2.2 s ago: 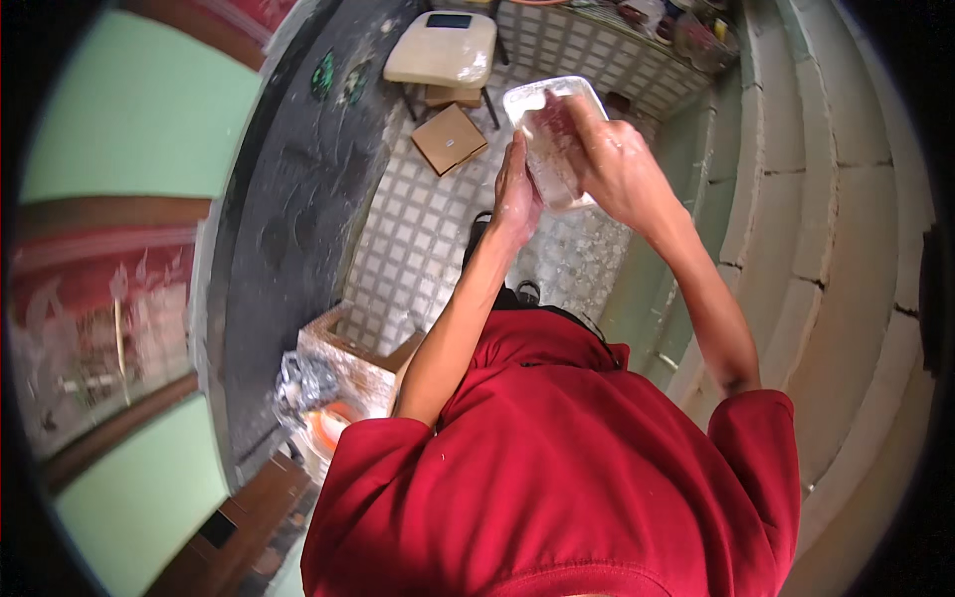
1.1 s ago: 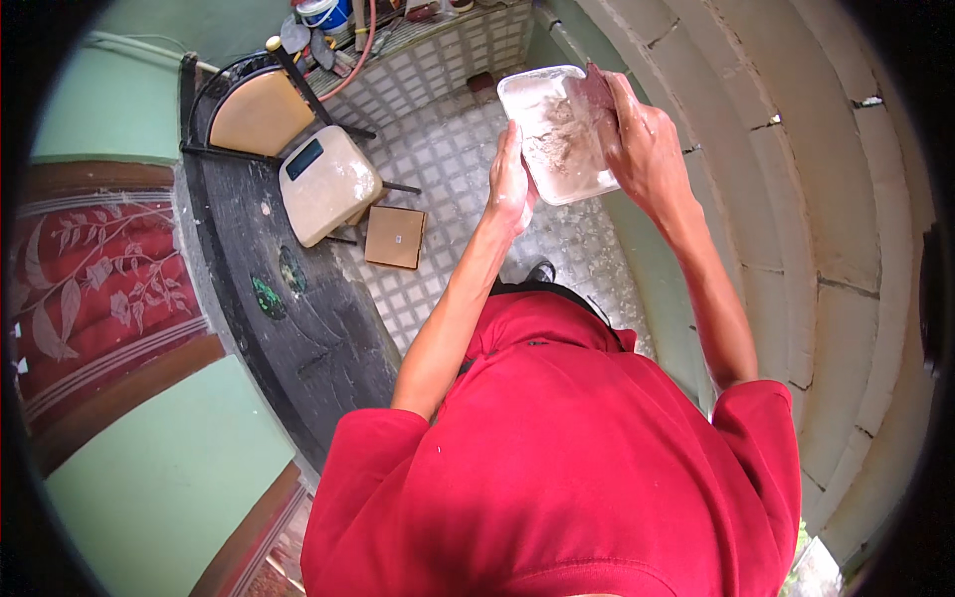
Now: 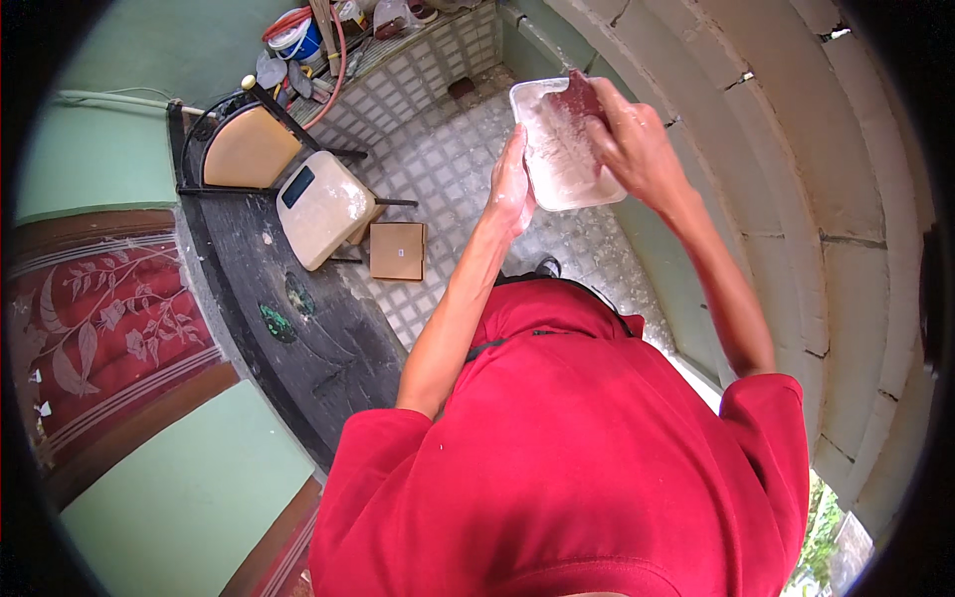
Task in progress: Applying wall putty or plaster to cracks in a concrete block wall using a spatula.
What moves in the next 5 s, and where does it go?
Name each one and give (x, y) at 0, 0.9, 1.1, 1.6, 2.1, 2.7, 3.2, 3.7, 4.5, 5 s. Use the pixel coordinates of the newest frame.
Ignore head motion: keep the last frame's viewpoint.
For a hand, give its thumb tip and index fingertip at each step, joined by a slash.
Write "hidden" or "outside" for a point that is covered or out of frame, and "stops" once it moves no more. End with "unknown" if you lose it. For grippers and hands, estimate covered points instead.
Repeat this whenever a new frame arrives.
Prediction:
white rectangular tub of putty: (566, 145) (559, 147) (561, 148) (566, 146) (572, 143) (576, 130) (594, 131) (601, 137) (653, 157) (655, 152)
red plastic putty spatula: (576, 109) (623, 171) (631, 171) (641, 173) (626, 162) (671, 156) (657, 93) (685, 140) (718, 121) (715, 170)
right hand: (591, 120)/(585, 86) (667, 187)/(616, 174) (676, 188)/(626, 176) (689, 192)/(640, 180) (672, 177)/(629, 163) (713, 177)/(677, 162) (685, 85)/(670, 79) (702, 133)/(691, 137) (729, 111)/(728, 90) (725, 155)/(726, 156)

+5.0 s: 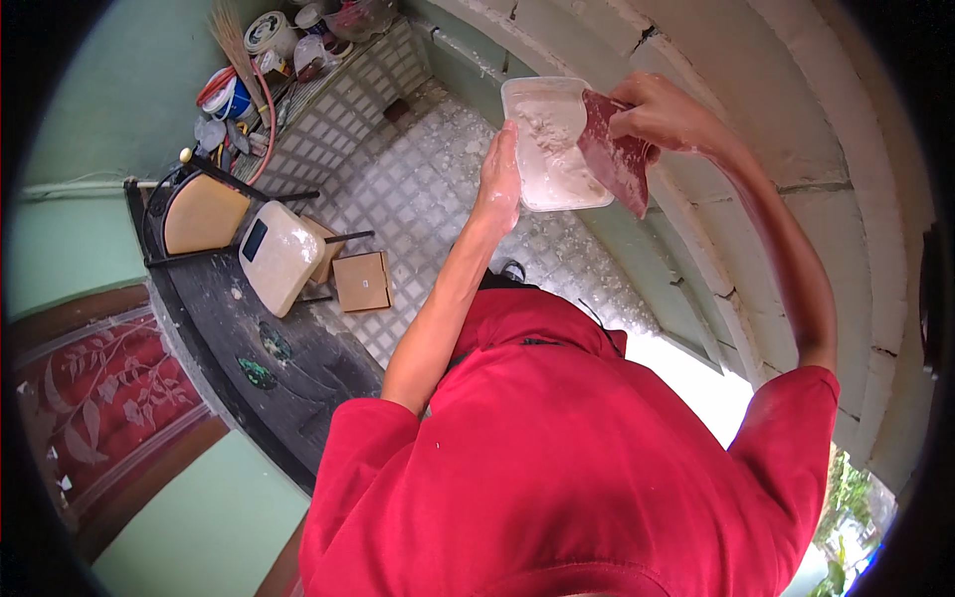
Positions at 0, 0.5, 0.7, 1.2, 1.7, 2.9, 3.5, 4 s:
white rectangular tub of putty: (555, 145) (546, 133) (548, 134) (540, 135) (538, 124) (526, 116) (521, 117) (517, 120)
red plastic putty spatula: (616, 149) (555, 135) (573, 123) (575, 111) (574, 102) (550, 100) (538, 102) (516, 111)
left hand: (507, 125)/(528, 126) (508, 105)/(530, 114) (506, 101)/(526, 113) (499, 97)/(519, 111) (498, 88)/(522, 102) (490, 78)/(511, 92) (485, 79)/(509, 93) (482, 84)/(507, 96)
right hand: (622, 130)/(629, 129) (568, 130)/(578, 124) (575, 119)/(586, 115) (573, 101)/(588, 106) (574, 90)/(587, 98) (556, 94)/(568, 95) (547, 96)/(561, 97) (526, 103)/(540, 103)

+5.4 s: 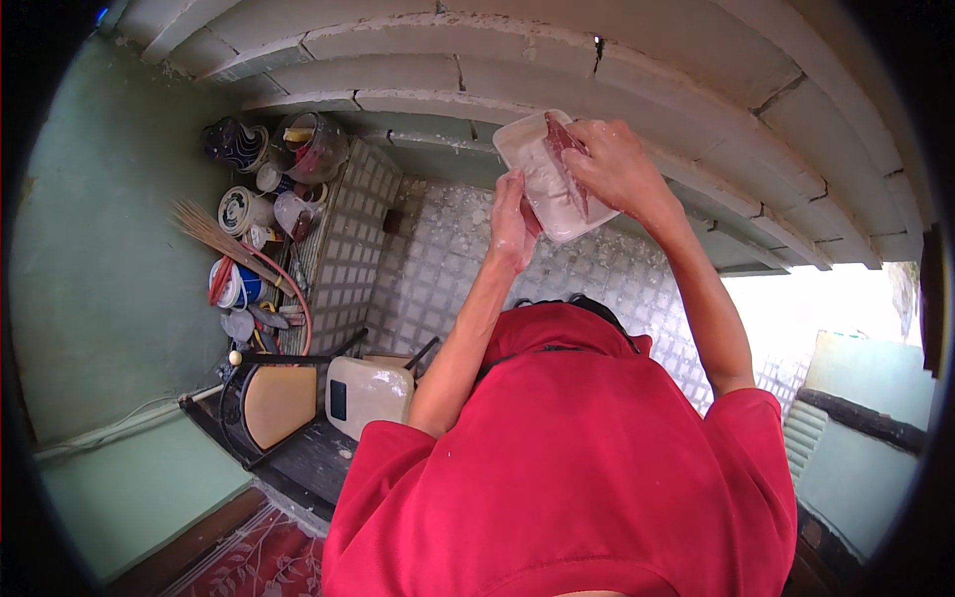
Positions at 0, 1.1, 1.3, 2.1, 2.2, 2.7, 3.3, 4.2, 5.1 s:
white rectangular tub of putty: (551, 176) (443, 187) (410, 188) (364, 151) (369, 146) (379, 134) (373, 148) (367, 152) (377, 153)
red plastic putty spatula: (566, 157) (426, 175) (413, 162) (348, 129) (363, 116) (359, 105) (363, 111) (352, 124) (349, 135)
left hand: (512, 172)/(527, 165) (409, 197)/(425, 183) (377, 202)/(392, 185) (332, 159)/(353, 144) (337, 154)/(356, 140) (348, 131)/(369, 125) (339, 139)/(362, 136) (339, 140)/(361, 138) (350, 142)/(372, 140)
right hand: (576, 150)/(577, 147) (439, 176)/(434, 157) (419, 162)/(421, 151) (354, 129)/(358, 121) (365, 118)/(371, 111) (360, 112)/(368, 104) (361, 117)/(375, 109) (346, 130)/(362, 124) (347, 142)/(361, 129)

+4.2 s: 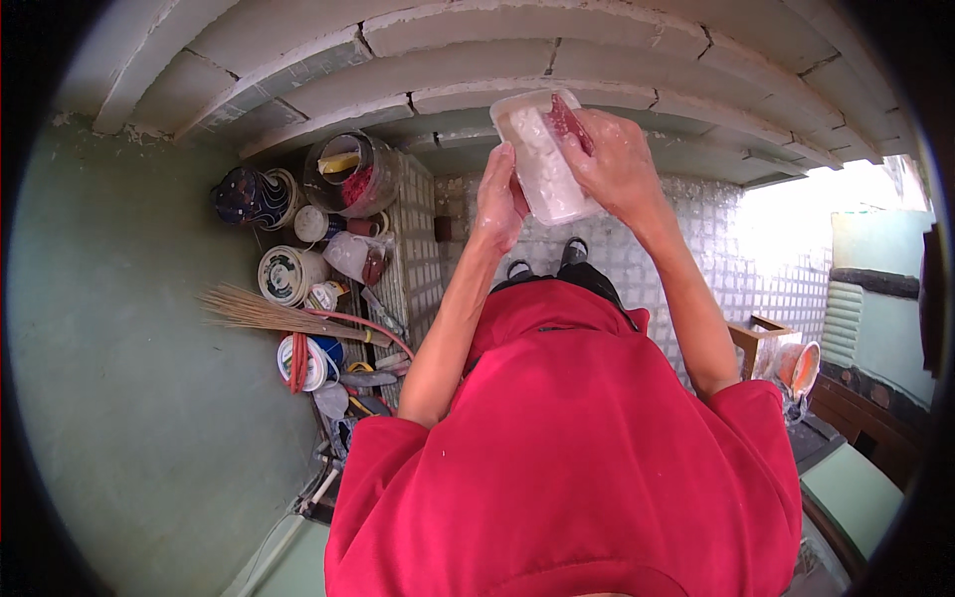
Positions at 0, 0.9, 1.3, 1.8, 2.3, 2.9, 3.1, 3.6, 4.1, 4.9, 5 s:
white rectangular tub of putty: (546, 157) (554, 157) (562, 163) (548, 160) (542, 159) (551, 138) (572, 123) (596, 106) (577, 106) (551, 126) (549, 131)
red plastic putty spatula: (566, 127) (557, 140) (587, 125) (580, 131) (567, 137) (604, 128) (625, 122) (653, 106) (628, 81) (610, 35) (602, 34)
left hand: (503, 147)/(523, 141) (516, 147)/(534, 142) (516, 151)/(536, 144) (505, 149)/(526, 143) (499, 147)/(519, 143) (509, 126)/(532, 121) (530, 111)/(554, 109) (563, 93)/(579, 93) (545, 95)/(560, 88) (519, 116)/(533, 109) (516, 120)/(530, 113)
right hand: (570, 135)/(572, 126) (568, 149)/(564, 132) (593, 131)/(593, 123) (584, 138)/(587, 127) (573, 142)/(573, 129) (617, 134)/(615, 122) (633, 131)/(631, 125) (657, 118)/(654, 114) (631, 87)/(630, 81) (602, 30)/(599, 33) (597, 32)/(591, 37)

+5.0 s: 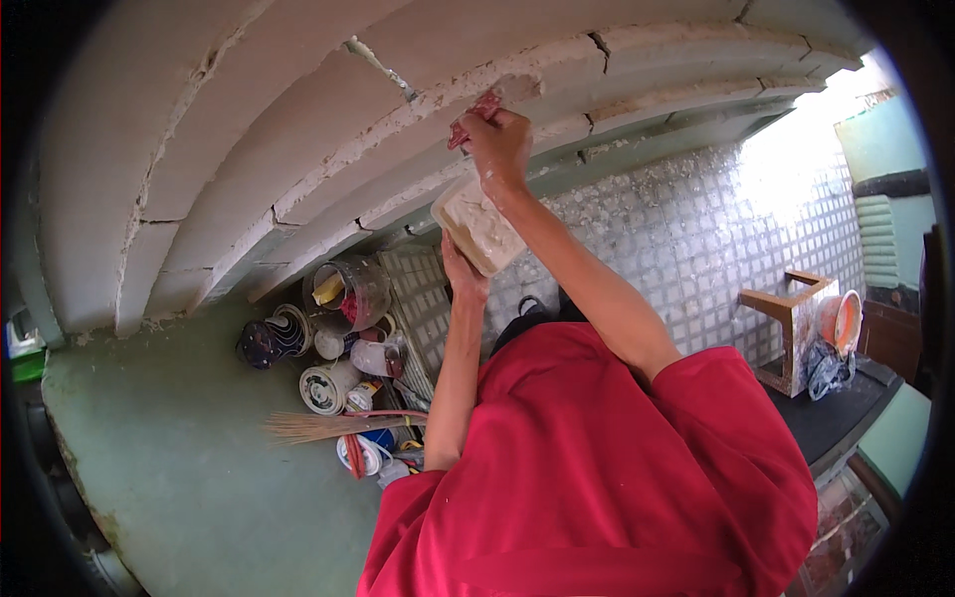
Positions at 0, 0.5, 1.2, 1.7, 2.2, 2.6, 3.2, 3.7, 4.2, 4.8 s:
white rectangular tub of putty: (482, 224) (477, 250) (440, 295) (433, 304) (426, 309) (419, 311) (430, 315) (466, 344) (457, 348) (458, 340)
red plastic putty spatula: (475, 119) (538, 113) (469, 165) (402, 166) (448, 139) (449, 165) (440, 208) (515, 168) (504, 182) (496, 221)
left hand: (445, 230)/(459, 210) (438, 256)/(454, 233) (405, 304)/(421, 278) (397, 315)/(411, 290) (390, 319)/(404, 292) (385, 320)/(398, 293) (392, 322)/(409, 299) (425, 344)/(440, 334) (420, 346)/(433, 337) (422, 337)/(439, 322)
right hand: (469, 120)/(465, 130) (530, 135)/(531, 109) (474, 173)/(468, 143) (414, 177)/(403, 151) (447, 150)/(445, 121) (453, 180)/(443, 148) (456, 220)/(439, 198) (515, 193)/(512, 170) (505, 206)/(507, 183) (507, 230)/(506, 220)

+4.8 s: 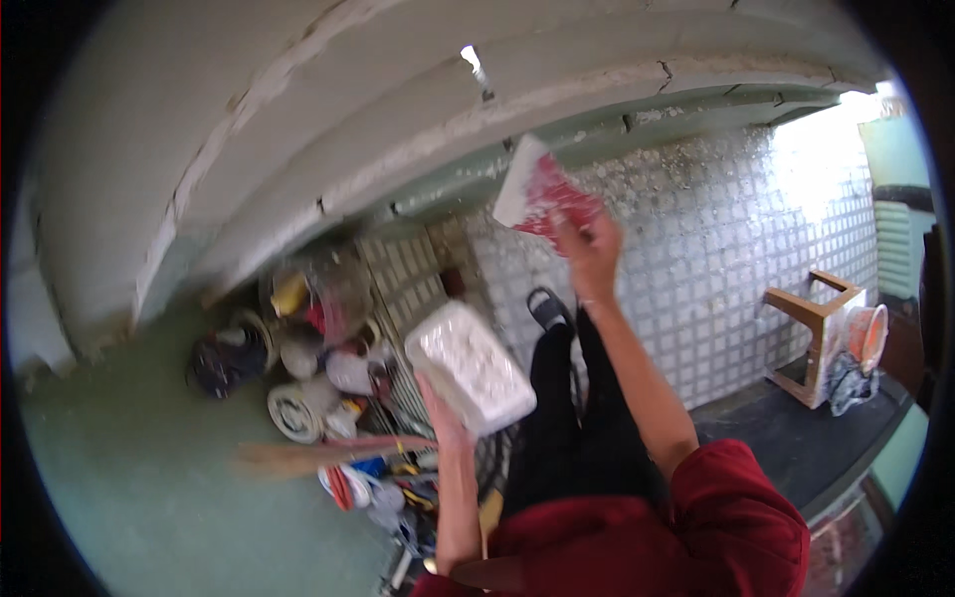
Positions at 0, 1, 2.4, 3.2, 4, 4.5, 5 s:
white rectangular tub of putty: (470, 367) (593, 322) (671, 210) (659, 125) (622, 135) (627, 155) (602, 200)
red plastic putty spatula: (543, 194) (630, 366) (790, 254) (773, 134) outside outside (749, 36)
left hand: (418, 366)/(441, 337) (514, 312)/(575, 271) (605, 185)/(655, 155) (588, 104)/(620, 84) (545, 131)/(570, 106) (551, 152)/(575, 128) (529, 201)/(562, 168)
right hand: (560, 211)/(558, 194) (651, 362)/(647, 313) (804, 272)/(804, 222) (782, 155)/(780, 123) outside outside (747, 54)/(729, 40)

